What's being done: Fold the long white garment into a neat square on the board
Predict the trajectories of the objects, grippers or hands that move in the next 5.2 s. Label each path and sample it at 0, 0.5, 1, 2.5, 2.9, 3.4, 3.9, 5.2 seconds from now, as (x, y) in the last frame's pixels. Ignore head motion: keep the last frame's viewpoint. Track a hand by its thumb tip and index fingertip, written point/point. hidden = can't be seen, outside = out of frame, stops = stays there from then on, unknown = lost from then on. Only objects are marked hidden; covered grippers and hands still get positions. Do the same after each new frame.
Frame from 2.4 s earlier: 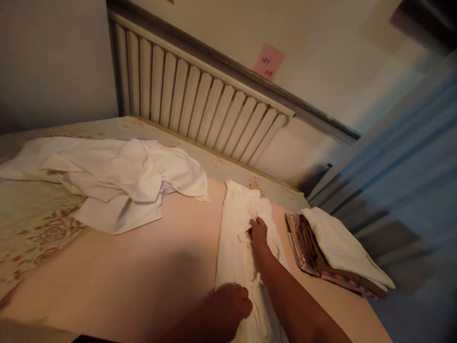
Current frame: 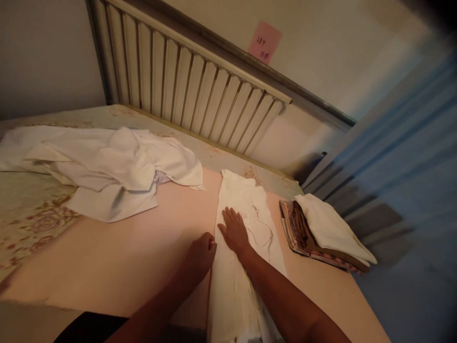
left hand: (212, 244)/(214, 245) (233, 271)/(235, 276) (236, 272)/(237, 277) (233, 272)/(233, 251) (230, 272)/(233, 252) (229, 271)/(233, 251) (228, 270)/(233, 251) (233, 269)/(234, 250)

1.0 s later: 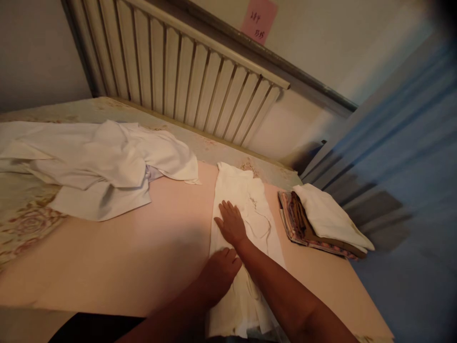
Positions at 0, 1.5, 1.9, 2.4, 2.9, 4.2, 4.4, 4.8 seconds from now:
left hand: (233, 265)/(234, 270) (230, 265)/(230, 244) stops
right hand: (216, 218)/(219, 205) (235, 215)/(232, 207) (259, 213)/(256, 205) (284, 190)/(285, 190) (263, 187)/(258, 186) (277, 304)/(275, 293) (278, 301)/(271, 292) (291, 302)/(282, 298)

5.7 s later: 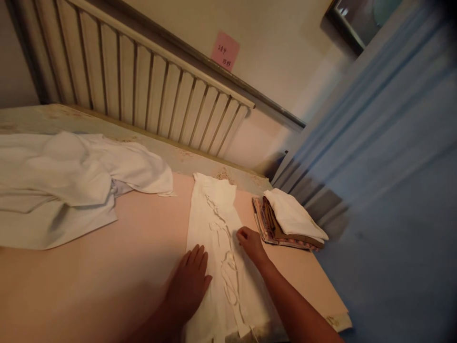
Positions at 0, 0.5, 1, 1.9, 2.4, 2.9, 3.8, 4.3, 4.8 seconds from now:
long white garment with ties: (221, 255) (216, 251) (221, 256) (221, 256) (221, 263) (223, 271) (219, 237) (218, 230) (215, 230)
left hand: (206, 274)/(208, 255) (206, 276)/(208, 255) (205, 274)/(208, 254) (181, 321)/(210, 302) (180, 341)/(200, 325) outside/(207, 317) (228, 256)/(237, 245) (225, 256)/(236, 244) (223, 256)/(234, 244)
right hand: (239, 234)/(237, 239) (227, 213)/(224, 218) (255, 241)/(253, 244) (257, 294)/(254, 295) (260, 320)/(250, 313) (269, 292)/(263, 283) (253, 226)/(249, 230) (241, 198)/(237, 198) (230, 195)/(229, 197)

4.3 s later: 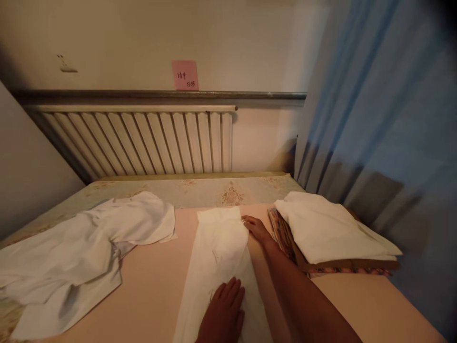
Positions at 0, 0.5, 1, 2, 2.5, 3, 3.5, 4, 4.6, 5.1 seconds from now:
long white garment with ties: (221, 274) (221, 273) (220, 275) (220, 278) (219, 281) (219, 293) (226, 331) (224, 336) outside outside
left hand: (235, 309)/(247, 290) (234, 309)/(245, 289) (234, 308)/(245, 290) (233, 311)/(246, 291) (238, 311)/(246, 290) (240, 312)/(247, 288) (235, 322)/(240, 297) outside outside outside
right hand: (244, 222)/(242, 222) (235, 219)/(235, 222) (232, 223)/(236, 224) (228, 248)/(232, 231) (218, 259)/(218, 239) (227, 265)/(225, 247) outside/(256, 327) outside outside outside

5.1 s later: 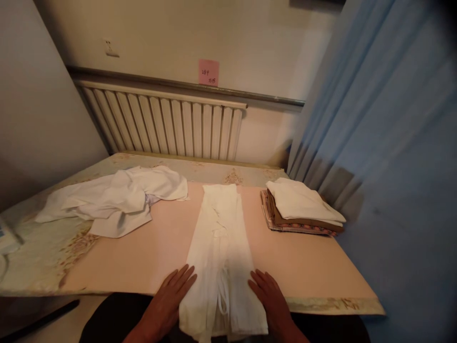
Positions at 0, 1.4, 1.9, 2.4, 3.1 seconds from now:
long white garment with ties: (221, 257) (223, 270) (222, 223) (222, 225) (221, 243)
left hand: (179, 296)/(197, 277) (189, 311)/(200, 302) (205, 198)/(205, 209) (200, 239)/(202, 231) (214, 251)/(216, 235)
right hand: (257, 297)/(248, 283) (265, 296)/(257, 297) unknown

